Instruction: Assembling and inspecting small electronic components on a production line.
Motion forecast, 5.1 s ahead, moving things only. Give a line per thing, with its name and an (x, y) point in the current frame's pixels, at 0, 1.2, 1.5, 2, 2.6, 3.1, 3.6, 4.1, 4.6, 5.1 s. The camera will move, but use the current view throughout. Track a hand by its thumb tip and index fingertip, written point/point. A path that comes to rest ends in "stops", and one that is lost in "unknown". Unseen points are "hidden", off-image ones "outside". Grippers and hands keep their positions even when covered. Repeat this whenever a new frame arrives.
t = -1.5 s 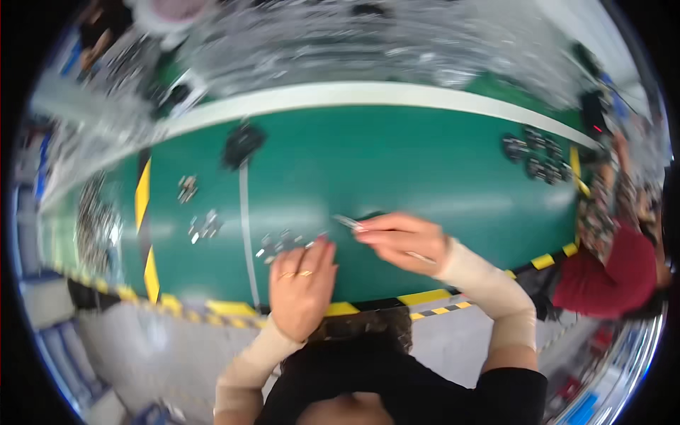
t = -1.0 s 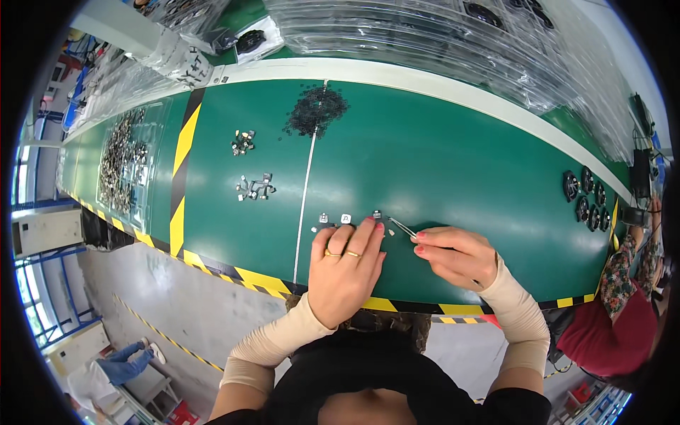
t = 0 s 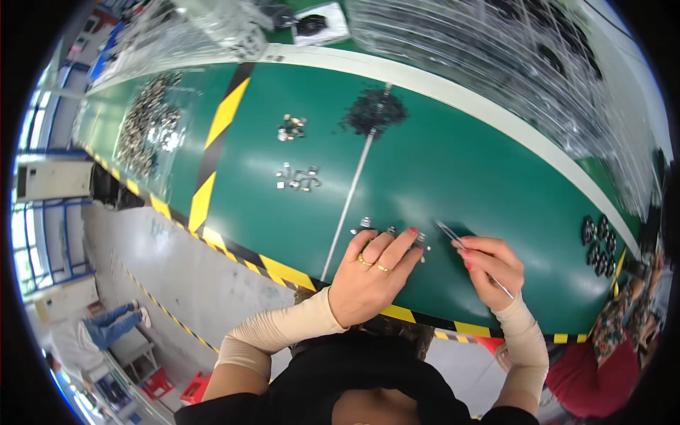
metal tweezers: (474, 258) (431, 171) (427, 168) (426, 275) (419, 283) stops
small black branched flex circuit: (308, 178) (379, 260) (384, 258) (399, 264) (393, 269) stops
left hand: (397, 264)/(416, 246) (365, 266)/(377, 253) (372, 280)/(386, 263) (381, 282)/(395, 266) (378, 286)/(389, 273) (377, 285)/(387, 273) stops
right hand: (471, 258)/(463, 251) (423, 169)/(413, 157) (419, 166)/(407, 155) (428, 291)/(420, 286) (425, 297)/(416, 296) (426, 295)/(419, 292) (425, 294)/(419, 291) (425, 292)/(419, 288) (425, 294)/(422, 287) (425, 296)/(417, 291)

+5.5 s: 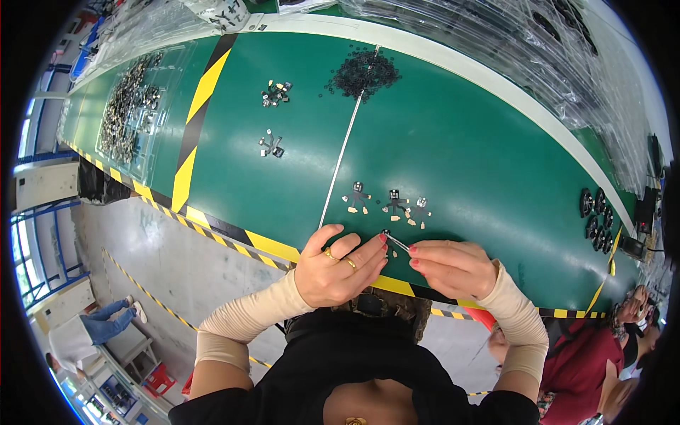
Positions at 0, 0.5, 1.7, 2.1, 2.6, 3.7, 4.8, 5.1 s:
metal tweezers: (416, 254) (418, 253) (431, 231) (430, 231) (409, 238) (397, 245) (438, 260) (433, 260)
small black branched flex circuit: (271, 145) (271, 145) (300, 194) (332, 236) (360, 231) (367, 231) (362, 230) (362, 230)
left hand: (371, 258)/(379, 249) (373, 257)/(380, 250) (304, 226)/(312, 206) (316, 239)/(330, 224) (348, 253)/(360, 237) (353, 251)/(364, 237) (372, 260)/(385, 250) (372, 253)/(385, 244)
right hand: (425, 265)/(419, 259) (426, 265)/(418, 259) (433, 233)/(416, 226) (427, 233)/(414, 220) (418, 251)/(404, 244) (404, 259)/(392, 251) (438, 264)/(430, 258) (433, 264)/(424, 258)

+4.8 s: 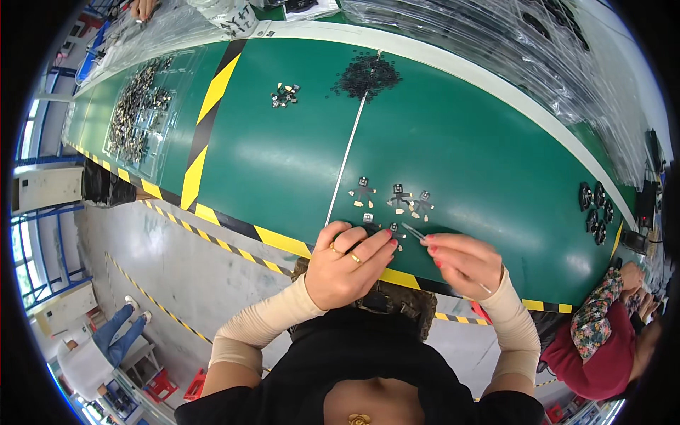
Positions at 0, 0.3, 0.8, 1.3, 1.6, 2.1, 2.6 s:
metal tweezers: (441, 252) (436, 253) (551, 149) (596, 91) (610, 81) (578, 37) outside
clear plastic tray of round black parts: (508, 13) (508, 13) (508, 13) outside outside outside outside
left hand: (377, 255)/(389, 243) (377, 248)/(389, 238) (375, 172)/(396, 146) outside outside outside outside
right hand: (441, 257)/(433, 249) (436, 257)/(427, 250) (524, 211)/(522, 185) (585, 84)/(591, 94) (597, 75)/(596, 80) (560, 37)/(562, 36) outside

